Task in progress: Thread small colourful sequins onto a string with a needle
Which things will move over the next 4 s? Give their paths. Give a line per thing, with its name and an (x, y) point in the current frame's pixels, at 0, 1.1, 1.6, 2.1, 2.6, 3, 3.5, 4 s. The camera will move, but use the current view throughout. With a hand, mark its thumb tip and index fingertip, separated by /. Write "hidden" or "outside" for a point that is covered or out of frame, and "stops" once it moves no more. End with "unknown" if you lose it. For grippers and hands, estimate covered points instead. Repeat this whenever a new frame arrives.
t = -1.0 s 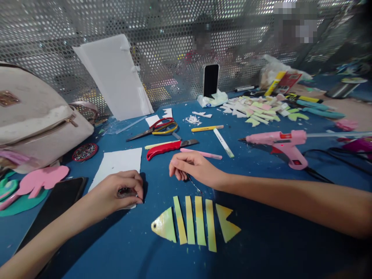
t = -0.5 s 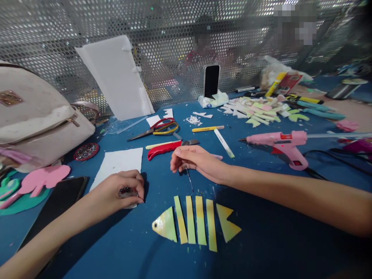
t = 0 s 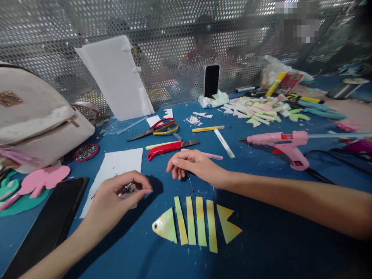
thin string with sequins and needle: (190, 181) (167, 197) (167, 199) (166, 199) (168, 202) (168, 208) hidden hidden
left hand: (150, 187)/(148, 192) (155, 194)/(154, 187) (156, 195)/(155, 188) (157, 197)/(158, 189) (161, 199)/(163, 196) (168, 204)/(162, 195) (169, 205)/(163, 197) (170, 208)/(164, 195)
right hand: (171, 160)/(169, 173) (171, 196)/(186, 204) (170, 198)/(183, 206) (169, 198)/(182, 206) (170, 201)/(180, 205) (168, 209)/(167, 205) (169, 212)/(169, 208) (169, 216)/(168, 212)

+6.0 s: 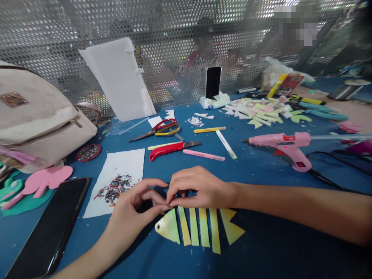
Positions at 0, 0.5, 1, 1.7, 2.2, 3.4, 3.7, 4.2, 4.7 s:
thin string with sequins and needle: (181, 195) (173, 201) (179, 193) (168, 200) (185, 182) (190, 175) stops
left hand: (167, 202)/(166, 187) (162, 198)/(163, 188) (141, 197)/(159, 189) (157, 199)/(162, 193) (120, 167)/(116, 168) (119, 170)/(117, 174) (120, 170)/(118, 175) (117, 172)/(118, 174) (119, 173)/(118, 176)
right hand: (171, 206)/(169, 205) (171, 200)/(170, 201) (175, 172)/(168, 181) (170, 200)/(170, 198) (170, 190)/(171, 194) (181, 146)/(181, 153) stops

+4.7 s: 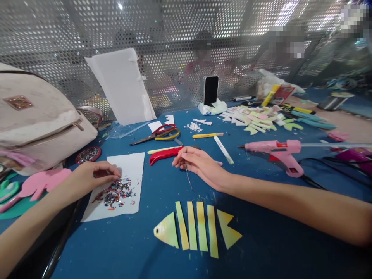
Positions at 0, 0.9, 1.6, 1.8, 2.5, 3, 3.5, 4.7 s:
thin string with sequins and needle: (189, 178) (188, 177) (189, 185) (188, 190) (170, 213) (169, 214) (169, 215) (170, 217)
left hand: (118, 176)/(118, 179) (119, 168)/(114, 170) (157, 202)/(155, 198) (157, 210)/(159, 202) (152, 209)/(152, 197) (154, 209)/(153, 197) (154, 210)/(155, 199) (156, 216)/(155, 203)
right hand: (180, 153)/(180, 159) (180, 153)/(180, 159) (175, 174)/(177, 180) (175, 195)/(183, 202) (182, 214)/(193, 218) (179, 214)/(191, 218) (180, 212)/(191, 216) (176, 213)/(186, 218)

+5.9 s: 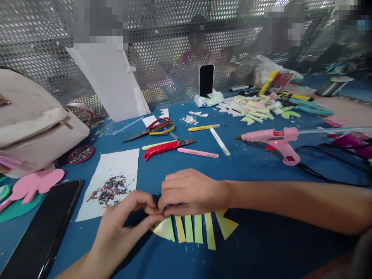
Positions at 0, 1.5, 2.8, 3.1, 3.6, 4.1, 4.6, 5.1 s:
thin string with sequins and needle: (163, 214) (163, 195) (163, 202) (163, 203) (164, 207) (163, 208) (166, 210) (173, 191)
left hand: (160, 210)/(154, 210) (153, 206)/(151, 193) (157, 216)/(161, 200) (156, 215)/(160, 199) (158, 211)/(156, 209) (161, 203)/(154, 196) (164, 208)/(155, 200) (163, 226)/(171, 232)
right hand: (163, 216)/(163, 211) (167, 189)/(169, 193) (163, 195)/(167, 196) (162, 199)/(166, 196) (164, 203)/(166, 201) (163, 210)/(162, 203) (166, 206)/(168, 206) (168, 194)/(166, 199)

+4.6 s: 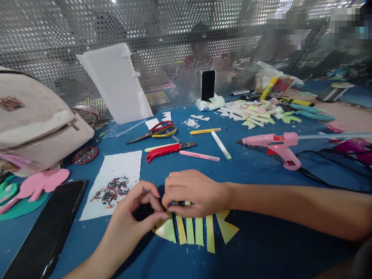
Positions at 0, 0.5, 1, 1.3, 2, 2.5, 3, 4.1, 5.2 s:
thin string with sequins and needle: (168, 211) (175, 192) (181, 182) (182, 183) (183, 181) (160, 187) (159, 185) (161, 189) (165, 205)
left hand: (166, 209)/(157, 201) (165, 227)/(172, 233) (120, 170)/(118, 171) (125, 174)/(121, 177) (157, 202)/(154, 193) (150, 195)/(145, 185) (150, 194)/(144, 183) (142, 191)/(138, 186) (161, 211)/(160, 213)
right hand: (168, 207)/(170, 208) (170, 195)/(168, 200) (167, 189)/(168, 192) (167, 190)/(168, 194) (173, 184)/(174, 187) (176, 179)/(178, 182) (176, 176)/(178, 180) (175, 184)/(177, 191) (166, 200)/(168, 199)

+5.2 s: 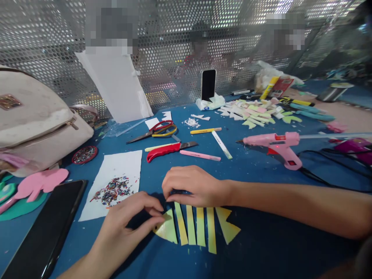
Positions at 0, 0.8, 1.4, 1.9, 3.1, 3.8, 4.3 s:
thin string with sequins and needle: (166, 205) (165, 198) (179, 173) (181, 176) (182, 179) (182, 179) (182, 176)
left hand: (162, 211)/(161, 214) (124, 174)/(124, 176) (125, 176)/(124, 177) (122, 174)/(125, 177) (122, 176)/(120, 176) (130, 182)/(130, 185) (128, 180)/(127, 183)
right hand: (167, 200)/(169, 199) (169, 193)/(169, 196) (169, 175)/(170, 177) (172, 157)/(176, 161) (171, 166)/(174, 167) (171, 166)/(174, 168) (174, 155)/(176, 160)

